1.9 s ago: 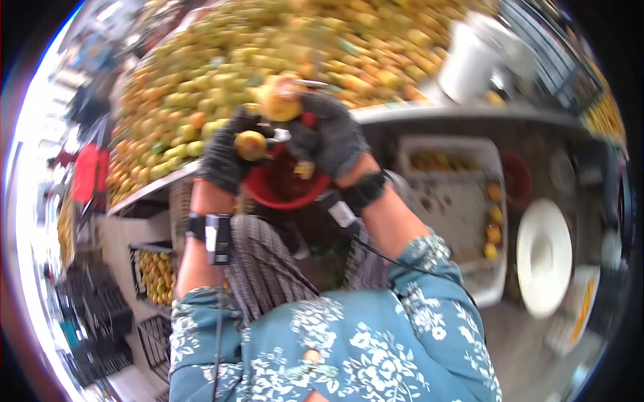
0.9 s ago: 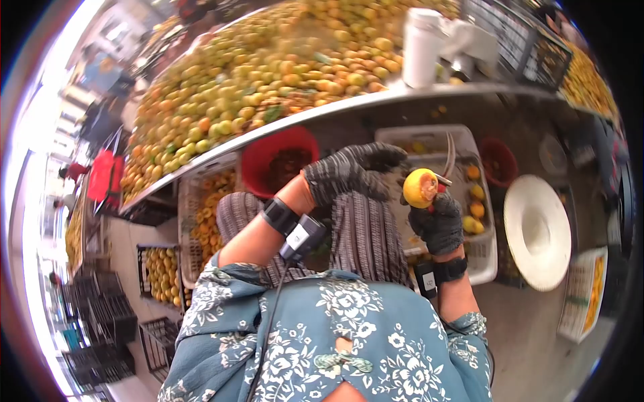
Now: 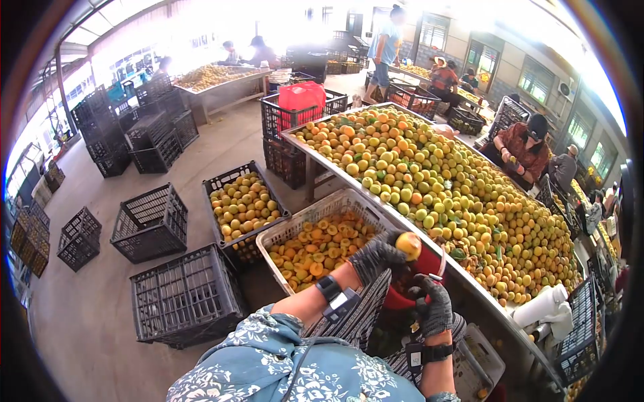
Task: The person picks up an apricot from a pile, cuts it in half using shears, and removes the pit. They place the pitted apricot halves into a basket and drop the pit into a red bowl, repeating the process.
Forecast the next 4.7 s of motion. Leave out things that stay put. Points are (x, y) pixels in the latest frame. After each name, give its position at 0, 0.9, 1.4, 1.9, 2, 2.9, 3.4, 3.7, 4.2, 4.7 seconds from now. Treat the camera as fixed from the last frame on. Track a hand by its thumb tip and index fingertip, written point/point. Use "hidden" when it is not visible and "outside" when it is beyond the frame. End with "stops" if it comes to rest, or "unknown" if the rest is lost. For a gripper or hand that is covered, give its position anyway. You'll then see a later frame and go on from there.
large yellow-orange apricot with a blemish: (408, 246) (420, 105) (458, 124) (470, 136) (473, 137) (478, 173) (489, 226) (478, 239) (461, 241) (442, 247)
curved knife with a red handle: (436, 278) (448, 317) (450, 323) (454, 323) (454, 323) (456, 324) (460, 325) (470, 317) (476, 298) (464, 290)
left hand: (406, 256)/(415, 235) (437, 124)/(408, 93) (471, 144)/(449, 111) (482, 157)/(463, 124) (485, 158)/(466, 124) (486, 190)/(477, 165) (489, 232)/(489, 215) (476, 246)/(480, 231) (460, 250)/(463, 230) (444, 259)/(448, 246)
right hand: (430, 281)/(424, 278) (449, 320)/(440, 318) (452, 328)/(446, 326) (455, 328)/(450, 327) (456, 327)/(450, 326) (458, 331)/(450, 328) (462, 332)/(454, 330) (472, 324)/(463, 322) (481, 302)/(470, 300) (466, 295)/(460, 293)

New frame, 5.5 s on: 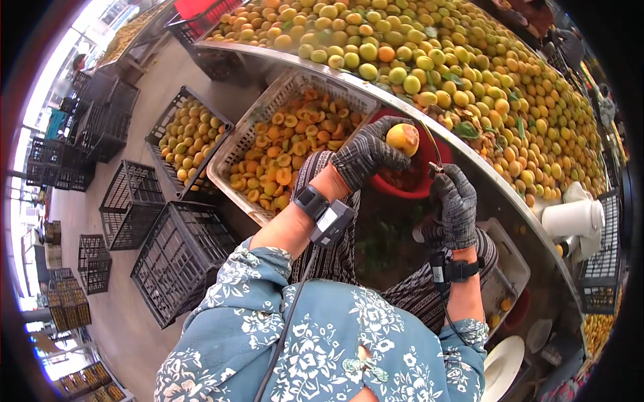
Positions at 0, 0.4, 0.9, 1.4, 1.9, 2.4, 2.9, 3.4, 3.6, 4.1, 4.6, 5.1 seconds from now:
large yellow-orange apricot with a blemish: (402, 140) (416, 109) (460, 121) (499, 164) (494, 154) (449, 101) (438, 99) (447, 108) (452, 107) (448, 103) (452, 97) (457, 99)
curved knife with a red handle: (438, 168) (432, 140) (468, 145) (509, 198) (505, 182) (463, 132) (450, 126) (461, 132) (463, 136) (465, 133) (464, 133) (460, 132)
left hand: (408, 162)/(412, 128) (427, 134)/(426, 102) (461, 144)/(468, 125) (486, 177)/(502, 177) (484, 172)/(501, 160) (460, 129)/(454, 87) (448, 122)/(441, 89) (459, 133)/(444, 92) (458, 134)/(450, 91) (455, 124)/(453, 92) (461, 123)/(459, 85) (465, 112)/(461, 93)
right hand: (438, 173)/(433, 171) (433, 148)/(435, 135) (470, 157)/(471, 149) (510, 205)/(513, 197) (503, 190)/(507, 183) (465, 142)/(470, 135) (451, 132)/(455, 131) (459, 140)/(464, 136) (461, 141)/(465, 136) (464, 139)/(464, 133) (467, 138)/(461, 136) (464, 138)/(458, 133)

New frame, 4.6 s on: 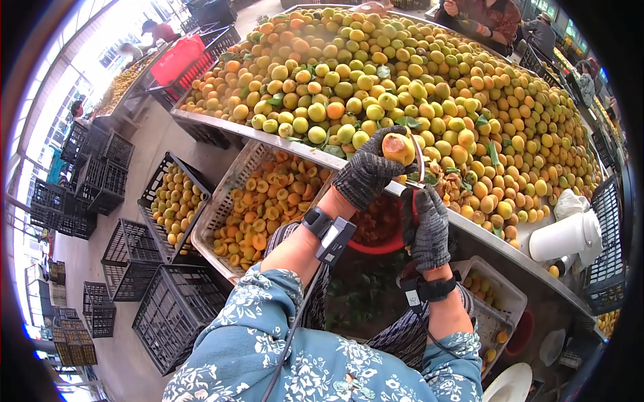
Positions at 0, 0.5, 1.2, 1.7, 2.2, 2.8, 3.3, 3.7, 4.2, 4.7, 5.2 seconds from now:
large yellow-orange apricot with a blemish: (397, 149) (404, 149) (415, 158) (371, 139) (174, 192) (125, 256) (122, 256) (127, 258) (133, 260) (121, 128) (121, 128)
curved knife with a red handle: (417, 184) (412, 185) (422, 179) (394, 168) (277, 163) (214, 200) (211, 199) (238, 215) (213, 161) (194, 109) (194, 109)
left hand: (411, 175)/(406, 132) (412, 165)/(410, 140) (425, 181)/(417, 138) (381, 147)/(383, 134) (160, 198)/(177, 183) (130, 259)/(133, 242) (125, 264)/(126, 245) (138, 252)/(141, 241) (138, 255)/(148, 244) (184, 249)/(197, 238) (364, 222)/(377, 213)
right hand: (421, 189)/(415, 188) (416, 190)/(411, 185) (418, 189)/(412, 186) (392, 173)/(382, 179) (209, 207)/(202, 223) (143, 261)/(147, 276) (137, 270)/(144, 279) (146, 261)/(154, 268) (131, 261)/(136, 243) (253, 215)/(247, 210) (358, 185)/(355, 179)

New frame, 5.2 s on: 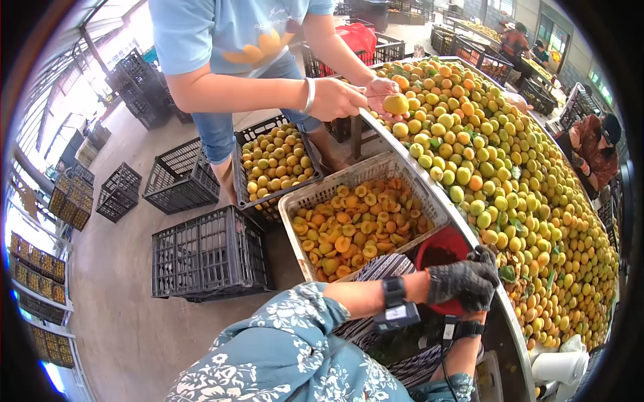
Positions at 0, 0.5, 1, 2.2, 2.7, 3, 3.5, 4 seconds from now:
right hand: (479, 256)/(478, 250) (482, 247)/(472, 241) (478, 247)/(467, 241) (480, 253)/(471, 244) stops

